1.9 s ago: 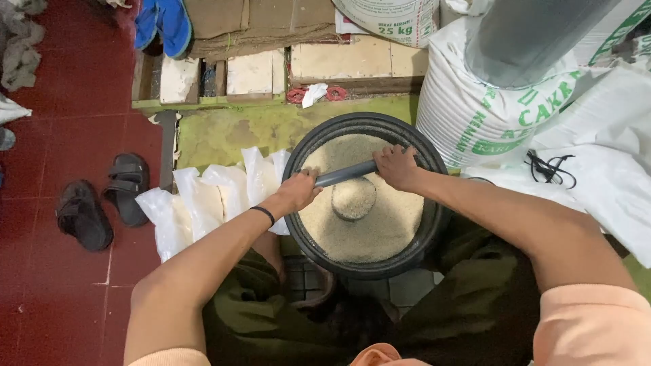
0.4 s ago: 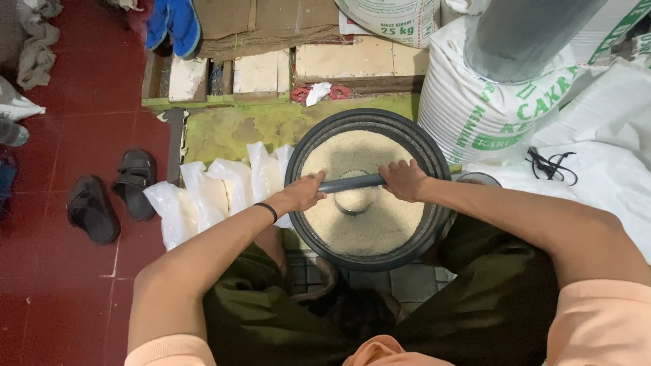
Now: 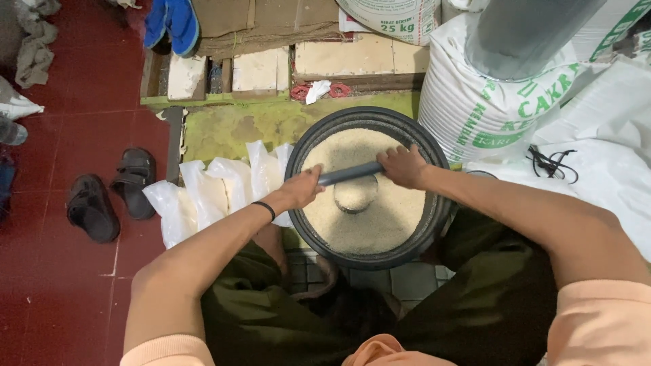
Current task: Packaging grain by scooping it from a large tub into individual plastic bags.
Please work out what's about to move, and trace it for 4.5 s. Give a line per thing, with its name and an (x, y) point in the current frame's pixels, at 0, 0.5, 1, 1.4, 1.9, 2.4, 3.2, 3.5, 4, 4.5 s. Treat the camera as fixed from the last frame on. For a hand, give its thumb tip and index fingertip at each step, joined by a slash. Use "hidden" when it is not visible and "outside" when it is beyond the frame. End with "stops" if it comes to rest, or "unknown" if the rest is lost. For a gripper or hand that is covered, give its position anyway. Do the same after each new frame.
gray plastic pipe: (349, 173) (344, 172) (351, 180) (352, 184) (352, 188) (351, 191) (353, 194) (354, 196) stops
left hand: (326, 188)/(320, 176) (319, 187)/(316, 176) (326, 192)/(323, 178) (326, 195)/(324, 181) (327, 198)/(324, 184) (327, 200)/(324, 187) (328, 201)/(325, 187) (329, 202)/(324, 187) (334, 203)/(324, 189) (335, 202)/(326, 190)
right hand: (385, 173)/(384, 158) (378, 171)/(379, 158) (386, 181)/(386, 168) (388, 187)/(389, 174) (388, 191)/(387, 179) (389, 193)/(387, 183) (391, 199)/(385, 186) (391, 202)/(385, 189) (392, 205)/(388, 194) (391, 208)/(389, 198)

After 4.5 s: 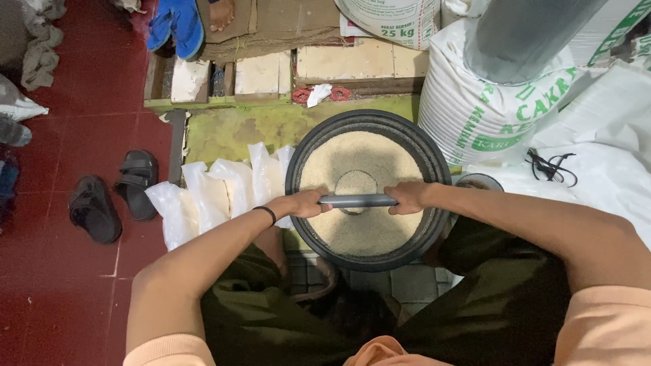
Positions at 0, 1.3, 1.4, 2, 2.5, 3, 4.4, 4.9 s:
gray plastic pipe: (357, 201) (362, 211) (364, 208) (310, 150) hidden hidden (308, 196) (297, 199)
left hand: (336, 204)/(327, 192) (340, 216)/(334, 211) (344, 215)/(337, 211) (301, 160)/(294, 160) (307, 191)/(301, 181) (312, 193)/(303, 177) (315, 206)/(299, 186) (334, 196)/(327, 171)
right hand: (392, 210)/(390, 200) (400, 215)/(401, 211) (401, 213)/(403, 208) (418, 175)/(416, 163) (411, 181)/(413, 173) (415, 185)/(418, 178) (512, 289)/(524, 277) (502, 299)/(502, 304)

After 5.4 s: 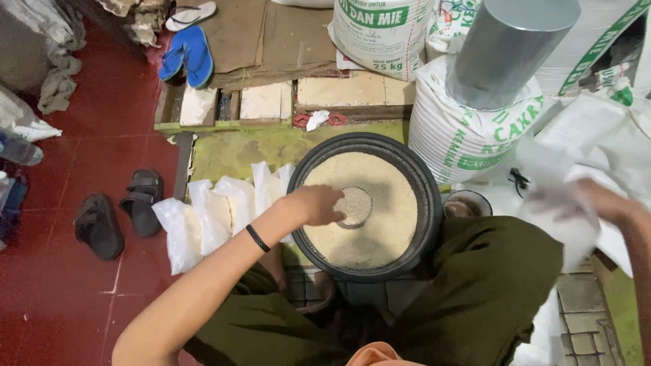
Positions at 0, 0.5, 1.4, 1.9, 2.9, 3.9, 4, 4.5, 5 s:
clear plastic bag: (557, 201) (412, 111) (366, 148) (349, 149) (358, 150) (350, 162) (354, 159) (353, 170) (353, 182)
left hand: (345, 217)/(343, 195) (354, 178)/(346, 136) (331, 167)/(333, 170) (316, 158)/(321, 161) (325, 185)/(314, 177) (326, 204)/(327, 198) (325, 206)/(328, 199) (322, 219)/(321, 212) (329, 223)/(327, 224)
right hand: (548, 202)/(532, 193) (382, 141)/(391, 143) (348, 141)/(358, 154) (390, 154)/(389, 151) (404, 161)/(400, 156) (374, 192)/(373, 189) (377, 198)/(376, 195) (379, 208)/(376, 210) (378, 216)/(380, 216)

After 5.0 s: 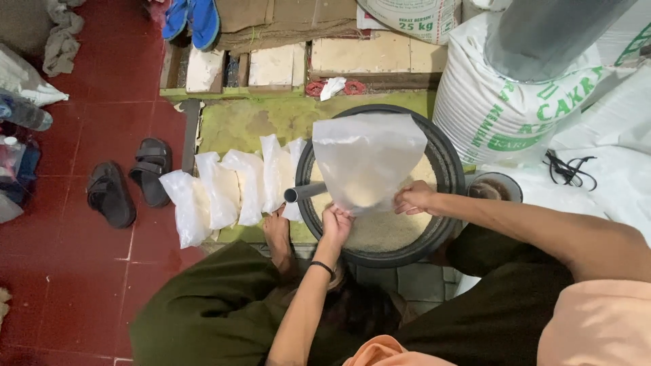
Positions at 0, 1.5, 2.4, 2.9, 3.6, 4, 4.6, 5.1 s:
dark metal measuring cup: (364, 189) (366, 188) (367, 188) (368, 184) (402, 114) (386, 125) (369, 147) (363, 164)
clear plastic bag: (367, 161) (360, 169) (362, 171) (361, 168) (410, 37) (392, 49) (375, 80) (367, 97)
left hand: (340, 202)/(338, 203) (368, 211)/(348, 181) (371, 213)/(349, 177) (371, 212)/(353, 172) (420, 181)/(389, 81) (416, 178)/(388, 80) (387, 174)/(362, 104) (388, 172)/(351, 112)
right hand: (392, 199)/(394, 199) (375, 205)/(380, 183) (363, 206)/(366, 177) (362, 207)/(362, 172) (407, 180)/(402, 124) (377, 182)/(375, 118) (362, 174)/(374, 115) (356, 175)/(368, 125)

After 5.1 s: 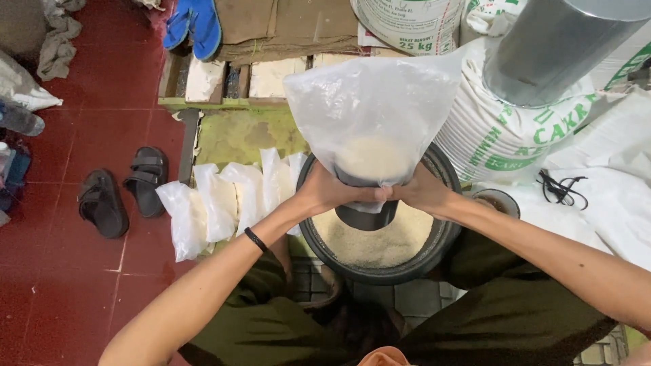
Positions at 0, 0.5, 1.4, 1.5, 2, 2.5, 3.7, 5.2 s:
dark metal measuring cup: (369, 185) (375, 204) (374, 213) (375, 213) (375, 215) (373, 213) (387, 191) (372, 203)
clear plastic bag: (373, 119) (381, 138) (376, 151) (377, 153) (375, 160) (371, 172) (393, 159) (374, 172)
left hand: (396, 195)/(356, 132) (398, 208)/(378, 152) (404, 191)/(367, 162) (404, 190)/(366, 163) (399, 187)/(359, 174) (394, 186)/(356, 188) (414, 157)/(385, 163) (385, 165)/(362, 182)
right hand: (362, 195)/(372, 144) (367, 192)/(385, 168) (381, 183)/(386, 185) (383, 183)/(386, 187) (383, 179)/(388, 190) (378, 173)/(383, 189) (405, 143)/(396, 175) (381, 158)/(379, 192)

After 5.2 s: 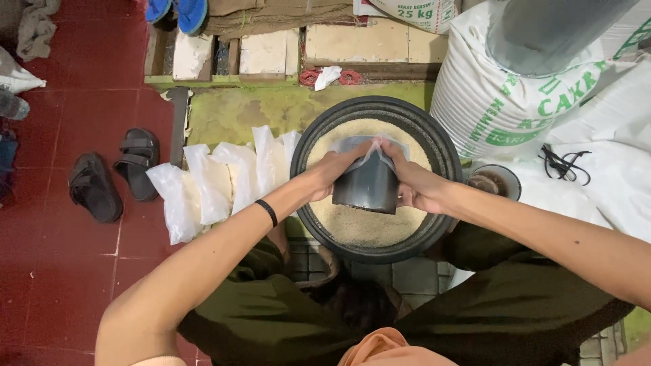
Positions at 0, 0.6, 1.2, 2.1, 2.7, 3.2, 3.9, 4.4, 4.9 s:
left hand: (379, 139)/(357, 160) (380, 140)/(360, 160) (379, 140)/(361, 164) (383, 140)/(366, 165) stops

